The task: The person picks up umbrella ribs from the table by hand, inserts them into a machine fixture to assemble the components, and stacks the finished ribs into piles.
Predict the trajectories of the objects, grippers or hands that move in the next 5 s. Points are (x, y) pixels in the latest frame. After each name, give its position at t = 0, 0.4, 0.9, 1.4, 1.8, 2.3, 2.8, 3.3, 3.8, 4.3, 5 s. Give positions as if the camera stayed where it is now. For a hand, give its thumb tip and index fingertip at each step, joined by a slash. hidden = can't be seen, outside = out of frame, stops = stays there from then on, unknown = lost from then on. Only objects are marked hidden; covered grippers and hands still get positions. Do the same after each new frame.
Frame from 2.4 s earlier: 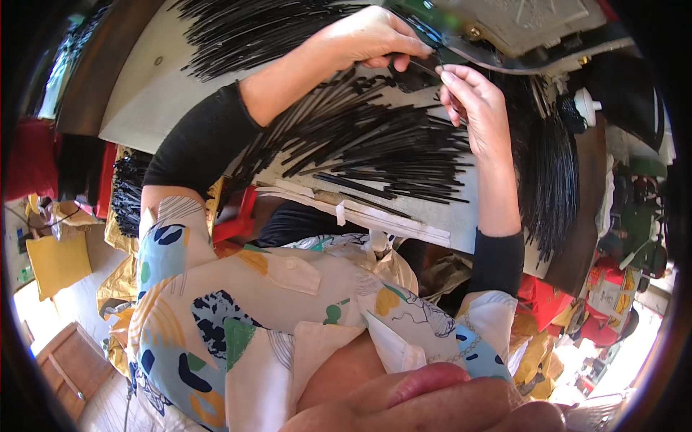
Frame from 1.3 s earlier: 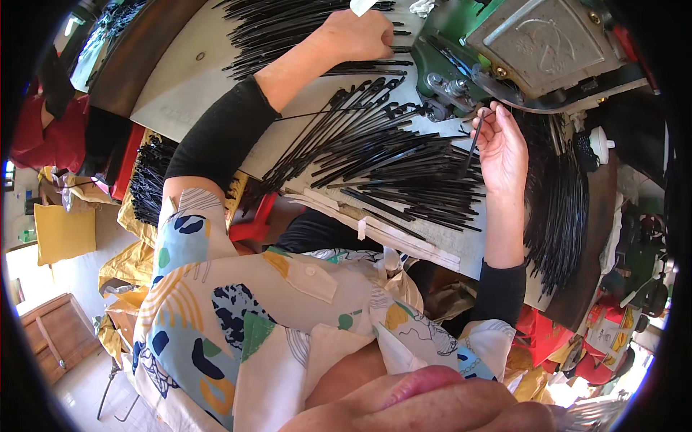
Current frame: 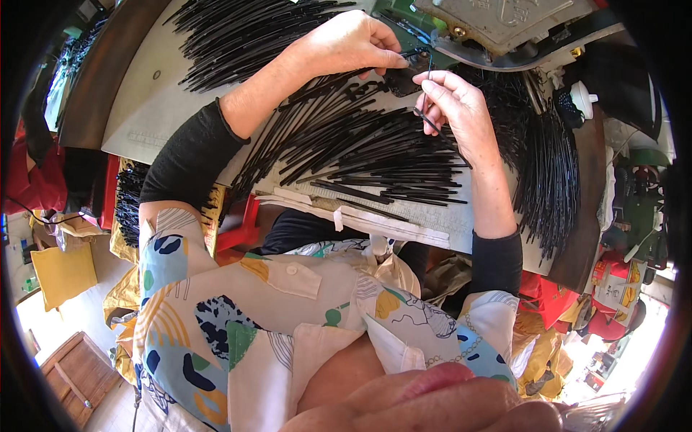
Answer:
short black umbrella rib with hinged link: (435, 126) (427, 125) (424, 97) (426, 75) (448, 58) (451, 60) (450, 59) (444, 61) (417, 97) (420, 76) (435, 173)
long black umbrella rib: (362, 70) (361, 72) (379, 93) (374, 64) (410, 44) (406, 47) (409, 44) (406, 49) (404, 90) (429, 89) (421, 138)
thin black umbrella rib with joint: hidden hidden hidden hidden hidden hidden hidden hidden hidden (276, 125) (331, 94)
left hand: (405, 63)/(391, 57) (412, 63)/(401, 71) (410, 91)/(387, 100) (409, 66)/(392, 75) (403, 38)/(394, 52) (399, 42)/(390, 52) (399, 35)/(387, 51) (398, 34)/(379, 49) (407, 77)/(388, 87) (332, 86)/(327, 87) (386, 60)/(382, 71)
right hand: (428, 82)/(416, 84) (423, 91)/(406, 93) (431, 91)/(420, 86) (472, 73)/(458, 71) (484, 71)/(469, 65) (480, 70)/(467, 67) (482, 68)/(467, 63) (477, 70)/(464, 65) (420, 105)/(423, 90) (432, 102)/(430, 91) (420, 124)/(410, 109)

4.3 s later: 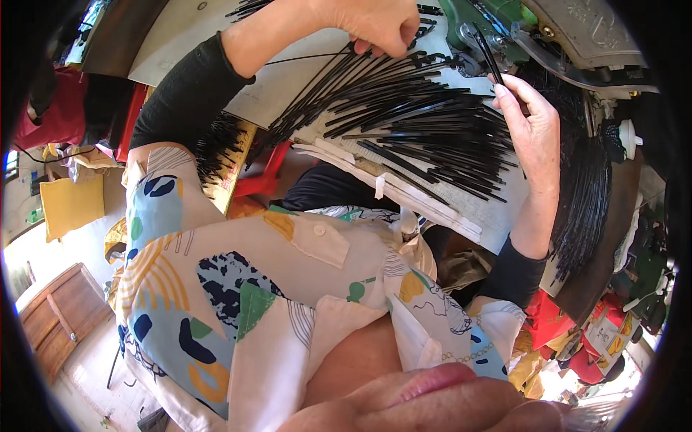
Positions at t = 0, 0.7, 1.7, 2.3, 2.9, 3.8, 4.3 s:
short black umbrella rib with hinged link: (491, 63) (485, 163) (495, 156) (490, 157) (497, 160) (489, 150) (488, 154)
long black umbrella rib: (497, 78) (479, 123) (496, 114) (489, 113) (499, 119) (500, 122) (497, 125)
thin black umbrella rib with joint: (330, 73) (396, 55) (427, 40) (423, 41) (425, 47) (437, 93) (438, 96)
left hand: (400, 47)/(392, 46) (462, 36)/(455, 46) (495, 33)/(501, 34) (490, 31)/(495, 32) (500, 39)/(484, 46) (502, 43)/(489, 54) (503, 44)/(485, 55)
right hand: (498, 91)/(497, 80) (483, 110)/(473, 91) (502, 93)/(490, 76) (500, 89)/(488, 73) (503, 82)/(494, 77) (502, 68)/(493, 63) (502, 68)/(488, 63)

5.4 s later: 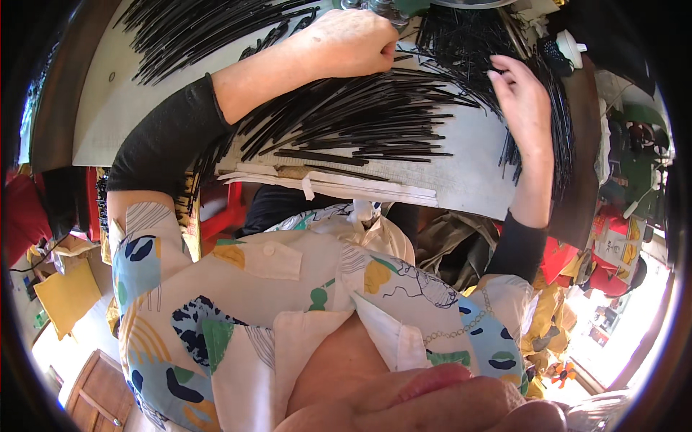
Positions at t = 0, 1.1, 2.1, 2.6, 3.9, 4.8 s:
short black umbrella rib: hidden (405, 55) (370, 58) (398, 54) (383, 46) outside
thin black wire link: hidden (435, 46) (425, 42) (425, 36) (441, 57) (438, 65)
left hand: (384, 54)/(377, 51) (387, 55)/(381, 48) (389, 46)/(394, 41) (383, 56)/(385, 55) (397, 43)/(386, 49) outside
right hand: (495, 74)/(497, 60) (435, 43)/(436, 37) (421, 43)/(414, 45) (419, 44)/(414, 45) (436, 61)/(430, 54) (445, 68)/(440, 61)

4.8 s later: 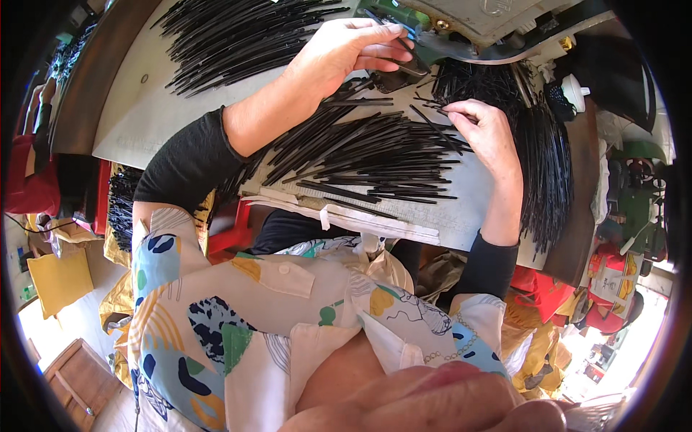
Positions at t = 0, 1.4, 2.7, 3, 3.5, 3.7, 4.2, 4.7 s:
short black umbrella rib: (402, 43) (394, 38) (356, 63) (402, 70) (399, 60) (397, 72) (385, 65) (373, 87)
thin black wire link: (448, 111) (432, 78) (402, 93) (416, 96) (405, 110) (400, 116) (426, 95) (429, 86)
left hand: (397, 31)/(406, 38) (382, 21)/(394, 29) (364, 31)/(371, 37) (399, 41)/(401, 47) (405, 42)/(409, 56) (411, 52)/(413, 67) (410, 50)/(411, 67) (400, 78)/(393, 94)
right hand: (454, 114)/(450, 108) (444, 94)/(430, 82) (422, 106)/(403, 95) (428, 108)/(411, 97) unknown

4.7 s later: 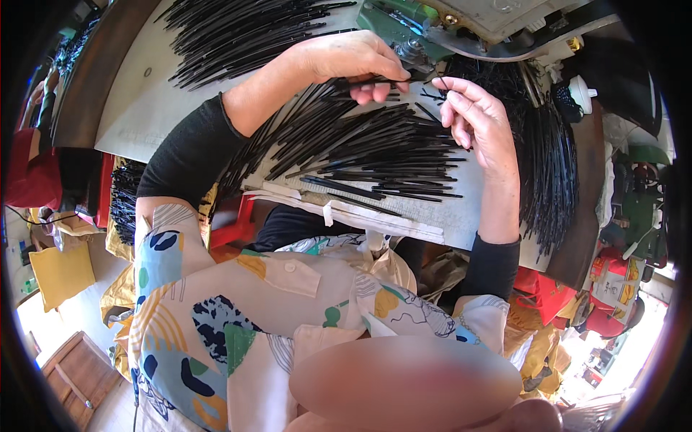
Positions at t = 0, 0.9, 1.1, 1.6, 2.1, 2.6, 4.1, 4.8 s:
short black umbrella rib: (381, 81) (379, 76) (378, 72) (386, 73) (390, 51) (404, 60) (384, 50) (401, 52)
thin black wire link: (438, 82) (430, 84) (430, 83) (429, 77) (430, 60) (423, 56) hidden hidden
left hand: (408, 73)/(400, 89) (410, 69)/(409, 86) (412, 67)/(412, 84) (415, 63)/(413, 81) (411, 42)/(405, 60) (410, 39)/(405, 59) (383, 29)/(385, 47) (389, 30)/(392, 47)
right hand: (453, 95)/(435, 86) (441, 96)/(426, 86) (442, 94)/(427, 86) (441, 92)/(425, 82) (439, 74)/(424, 63) (437, 71)/(421, 61) (422, 82)/(417, 56) (424, 69)/(418, 48)

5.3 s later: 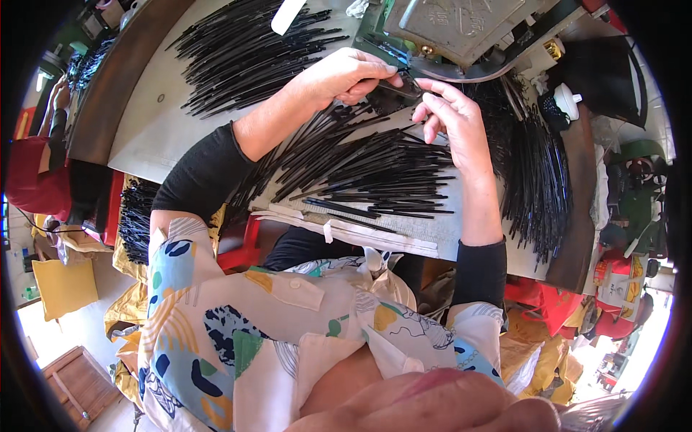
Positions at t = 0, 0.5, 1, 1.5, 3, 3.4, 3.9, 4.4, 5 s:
short black umbrella rib: (396, 90) (414, 100) (414, 105) (414, 110) (423, 117) (419, 120) stops
thin black wire link: (416, 84) (427, 89) (435, 84) (442, 80) (434, 81) (431, 84) stops
left hand: (392, 69)/(399, 86) (410, 96)/(410, 110) (395, 88)/(387, 108) (393, 91)/(388, 103) (393, 98)/(386, 105) (392, 98)/(386, 105) (382, 106)/(382, 103) (376, 112)/(388, 103) (382, 103)/(385, 106)
right hand: (429, 97)/(418, 84) (449, 88)/(435, 80) (455, 84)/(439, 78) (460, 79)/(448, 74) (448, 78)/(434, 76) (442, 79)/(429, 77) stops

